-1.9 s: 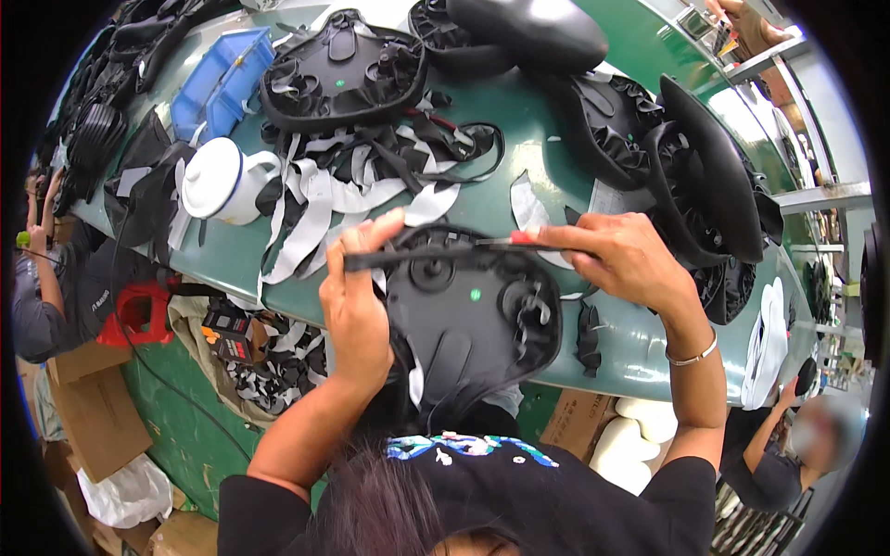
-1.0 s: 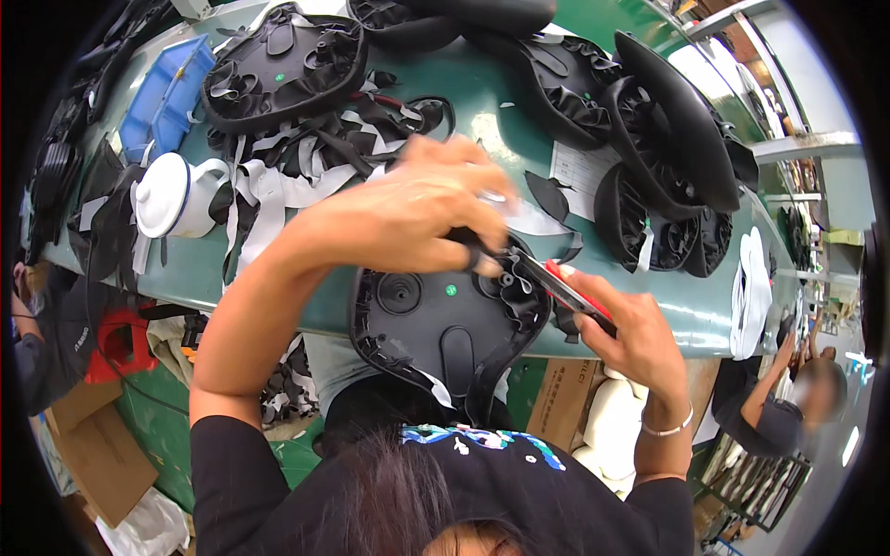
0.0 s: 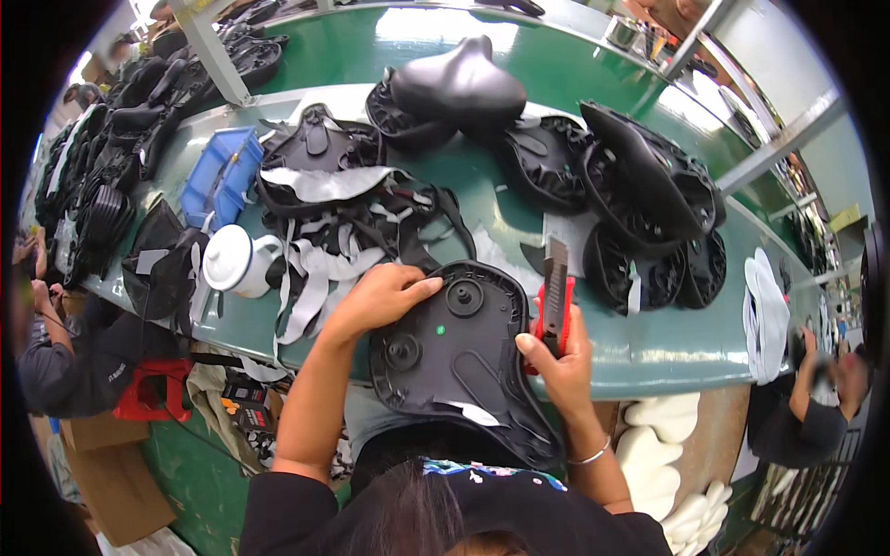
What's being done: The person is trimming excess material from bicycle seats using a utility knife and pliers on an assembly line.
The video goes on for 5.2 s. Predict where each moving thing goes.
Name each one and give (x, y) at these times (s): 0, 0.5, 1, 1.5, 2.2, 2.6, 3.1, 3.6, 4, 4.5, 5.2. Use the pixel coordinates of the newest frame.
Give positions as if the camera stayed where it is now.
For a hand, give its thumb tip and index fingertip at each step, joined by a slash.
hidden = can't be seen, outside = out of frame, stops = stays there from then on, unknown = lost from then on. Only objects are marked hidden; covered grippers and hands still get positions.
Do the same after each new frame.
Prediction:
red utility knife: (555, 303) (523, 86) (460, 402) (545, 309) (550, 319) (539, 345) (532, 361) (527, 302) (522, 278) (551, 340) (540, 420)
black bicycle seat: (459, 354) (355, 90) (355, 90) (355, 90) (355, 90) (355, 90) (355, 90) (355, 90) (355, 90) hidden hidden
black bicycle seat: (456, 88) (461, 61) (442, 265) (438, 289) (439, 328) (448, 332) (445, 333) (449, 291) (473, 332) (465, 352) (464, 354)
black and gray trim strip: hidden hidden hidden hidden hidden (489, 319) (469, 297) (477, 203) (401, 287) (459, 279) (307, 161)
left hand: (434, 285)/(424, 284) (403, 160)/(419, 172) (394, 223)/(405, 213) (419, 240)/(417, 232) (510, 313)/(479, 317) (480, 312)/(448, 320) (454, 261)/(444, 286) (476, 198)/(463, 202) (376, 257)/(420, 288) (419, 257)/(418, 250) (297, 158)/(309, 148)
right hand: (527, 333)/(551, 299) (503, 83)/(513, 72) (489, 384)/(468, 355) (557, 339)/(532, 305) (563, 338)/(558, 294) (566, 376)/(543, 336) (550, 403)/(543, 355) (538, 341)/(535, 295) (570, 290)/(536, 270) (583, 374)/(566, 330) (539, 435)/(553, 402)

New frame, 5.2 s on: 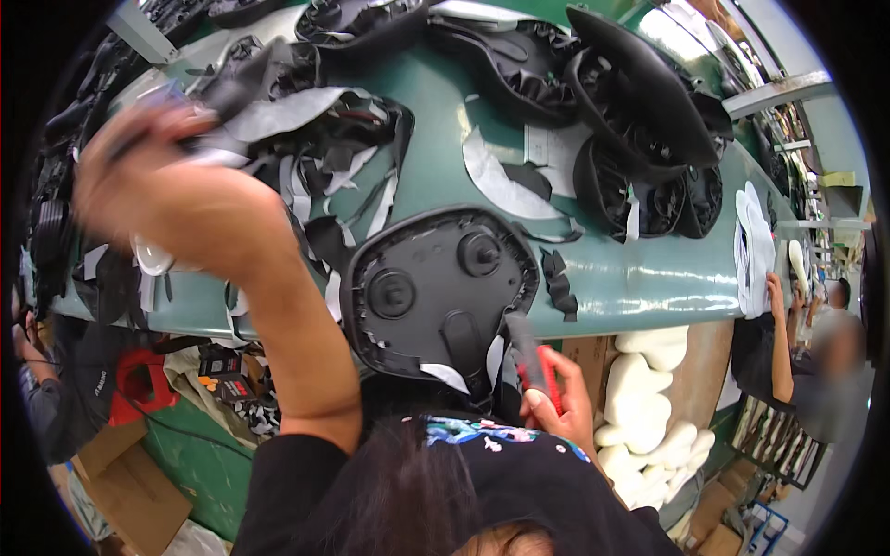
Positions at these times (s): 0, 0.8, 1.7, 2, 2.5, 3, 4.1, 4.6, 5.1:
red utility knife: (534, 368) (412, 29) (559, 236) (519, 320) (547, 195) (519, 260) (514, 221) (568, 275) (557, 345)
black bicycle seat: (442, 299) outside outside outside outside outside hidden hidden hidden
black bicycle seat: (362, 24) (368, 1) (432, 235) (414, 268) (428, 311) (451, 319) (464, 303) (469, 304) (475, 310)
black and gray trim strip: hidden hidden hidden hidden (505, 243) (504, 273) (370, 303) (429, 246) (325, 120)
left hand: (195, 104)/(209, 86) (390, 327)/(408, 276) (416, 162)/(414, 169) (369, 223)/(373, 206) (402, 264)/(368, 221) (472, 268)/(431, 273) (299, 247)/(363, 274) (437, 222)/(429, 207) (176, 69)/(235, 91)
right hand: (535, 386)/(547, 347) (398, 38)/(407, 28) (561, 256)/(529, 222) (527, 337)/(535, 287) (524, 234)/(533, 183) (552, 292)/(523, 250) (559, 227)/(522, 209) (594, 303)/(573, 260) (553, 371)/(565, 326)

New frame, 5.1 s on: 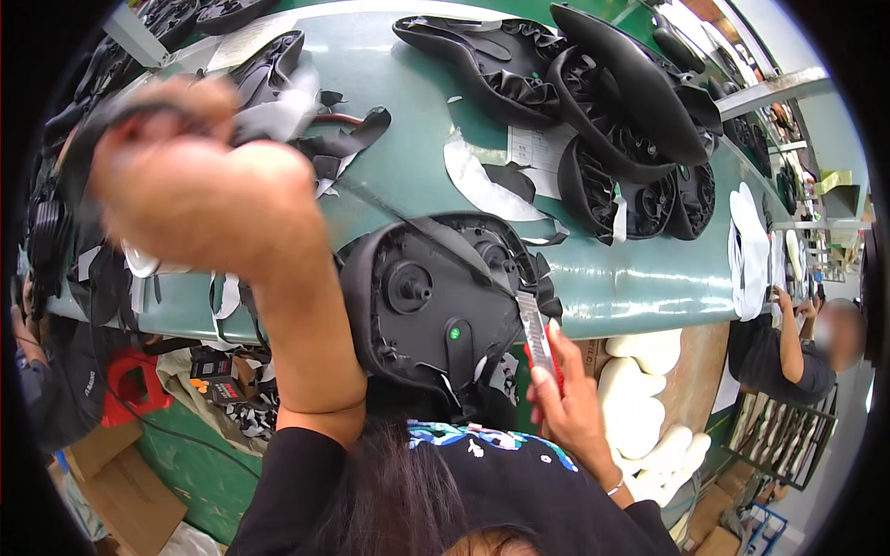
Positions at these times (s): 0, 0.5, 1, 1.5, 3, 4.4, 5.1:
red utility knife: (541, 347) (744, 216) (627, 275) (539, 250) (512, 282) (555, 286) (555, 350)
black bicycle seat: (438, 313) (429, 232) outside hidden hidden hidden hidden
black bicycle seat: (633, 83) (633, 83) (512, 194) (402, 254) (403, 281) (411, 293) (458, 303)
black and gray trim strip: hidden hidden hidden hidden (362, 183) (143, 229) (330, 102)
left hand: (140, 87)/(192, 103) (379, 143)/(384, 143) (416, 151)/(442, 157) (417, 166)/(407, 170) (369, 148)/(387, 181) (203, 231)/(232, 242) (381, 137)/(352, 94)
right hand: (536, 375)/(550, 328) (729, 197)/(735, 184) (593, 279)/(600, 264) (545, 277)/(518, 239) (532, 315)/(526, 266) (584, 312)/(559, 270) (553, 361)/(574, 324)

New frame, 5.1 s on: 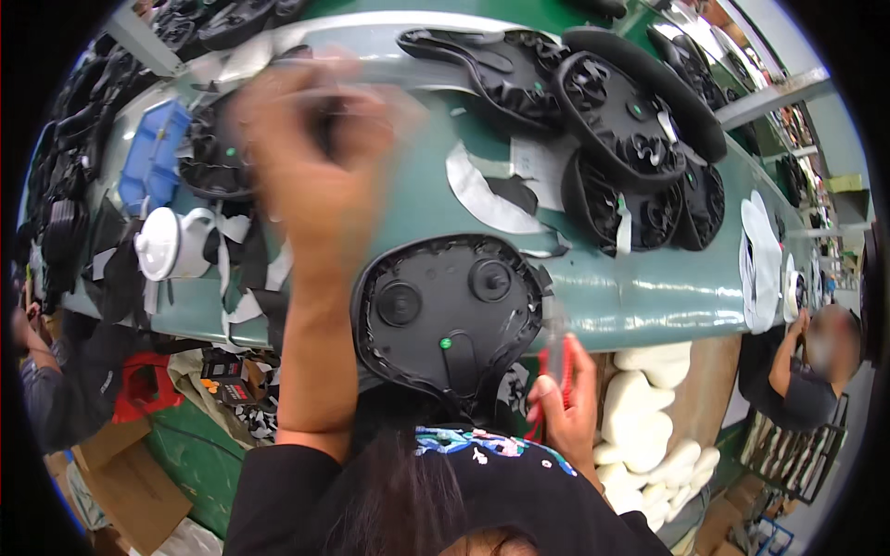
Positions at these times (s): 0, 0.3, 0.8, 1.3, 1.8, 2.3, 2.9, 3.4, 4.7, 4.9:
red utility knife: (555, 364) (676, 242) outside outside (452, 325) (525, 240) (549, 284) (493, 231) (513, 230) (535, 291)
black bicycle seat: (449, 317) (438, 167) (241, 20) (241, 20) (241, 20) (241, 20) (241, 20) (241, 20) hidden hidden
black bicycle seat: (598, 7) (598, 7) outside outside (420, 201) (397, 245) (382, 279) (402, 312) (423, 314) (431, 317)
black and gray trim strip: hidden hidden hidden hidden hidden hidden hidden (465, 256) (329, 265) (126, 203)
left hand: (375, 156)/(349, 114) (349, 125)/(377, 133) (454, 151)/(442, 157) (464, 142)/(452, 148) (362, 136)/(408, 152) (388, 165)/(393, 171) (337, 233)/(344, 225) (457, 260)/(452, 240) (249, 262)/(320, 318) (114, 200)/(141, 237)
right hand: (553, 375)/(576, 339) (648, 238)/(673, 211) outside outside (486, 316)/(465, 303) (546, 262)/(525, 219) (516, 314)/(552, 254) (490, 274)/(508, 202) (542, 252)/(500, 228) (559, 321)/(530, 280)

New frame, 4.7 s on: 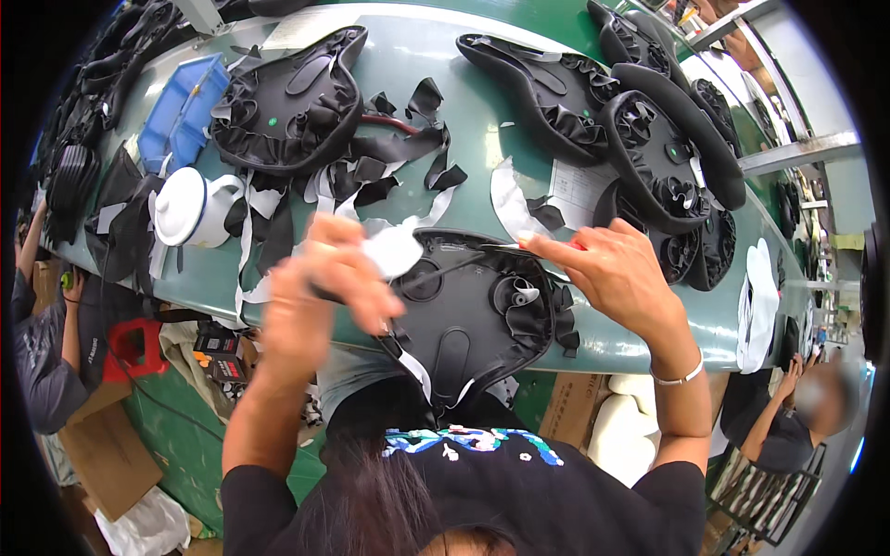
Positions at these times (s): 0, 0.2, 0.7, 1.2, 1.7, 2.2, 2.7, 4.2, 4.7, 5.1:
red utility knife: (549, 246) (561, 307) (534, 300) (577, 325) (628, 25) (562, 17) (634, 13) (515, 326) (595, 196) (544, 258)
black bicycle seat: (466, 317) (460, 321) (437, 327) (436, 322) outside stops
black bicycle seat: (623, 36) (623, 36) (623, 36) (623, 36) (586, 8) outside (473, 108) (412, 268) (433, 281) (438, 299)
black bicycle seat: hidden hidden hidden (618, 6) (618, 6) (618, 6) outside (425, 51) stops
black and gray trim strip: (389, 257) (169, 151) (418, 146) (435, 212) (496, 148) (462, 146) hidden hidden hidden hidden
black and gray trim strip: hidden hidden hidden hidden hidden hidden hidden hidden (546, 227) (522, 209)
left hand: (304, 241)/(365, 309) (151, 146)/(181, 193) (414, 88)/(441, 125) (447, 234)/(439, 203) (472, 141)/(455, 150) (424, 98)/(428, 88) (418, 109)/(419, 90) (378, 194)/(375, 194) (384, 257)/(349, 213) (498, 218)/(466, 227)
right hand: (572, 271)/(538, 243) (578, 338)/(558, 296) (560, 334)/(542, 285) (554, 340)/(586, 300) (608, 5)/(613, 10) (545, 13)/(547, 20) (605, 16)/(617, 14) (518, 353)/(532, 303) (550, 230)/(575, 180) (555, 287)/(561, 237)

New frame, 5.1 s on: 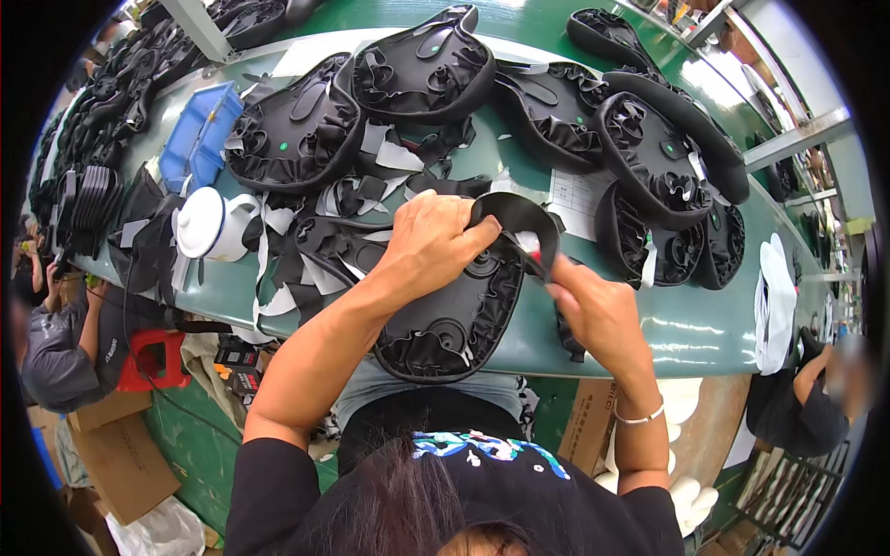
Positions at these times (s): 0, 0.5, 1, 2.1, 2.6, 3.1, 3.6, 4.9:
red utility knife: (540, 261) (505, 312) (522, 303) (559, 304) (573, 368) (574, 310) outside (558, 263)
black bicycle seat: (438, 306) (430, 276) (438, 244) (469, 339) (479, 340) (466, 328) outside hidden
black bicycle seat: (608, 38) (608, 38) (608, 38) (608, 38) (608, 38) (608, 38) outside (440, 254)
black and gray trim strip: (515, 215) (330, 163) (371, 127) (461, 263) (391, 96) (486, 246) (506, 197) hidden
left hand: (491, 226)/(463, 236) (320, 138)/(347, 153) (385, 123)/(395, 144) (410, 263)/(436, 235) (356, 62)/(386, 95) (465, 261)/(444, 250) (510, 216)/(491, 210) (439, 188)/(438, 173)
right hand: (553, 290)/(553, 239) (521, 343)/(528, 294) (547, 326)/(538, 283) (581, 336)/(566, 289) (569, 389)/(580, 345) (553, 330)/(596, 286) outside (575, 286)/(553, 248)

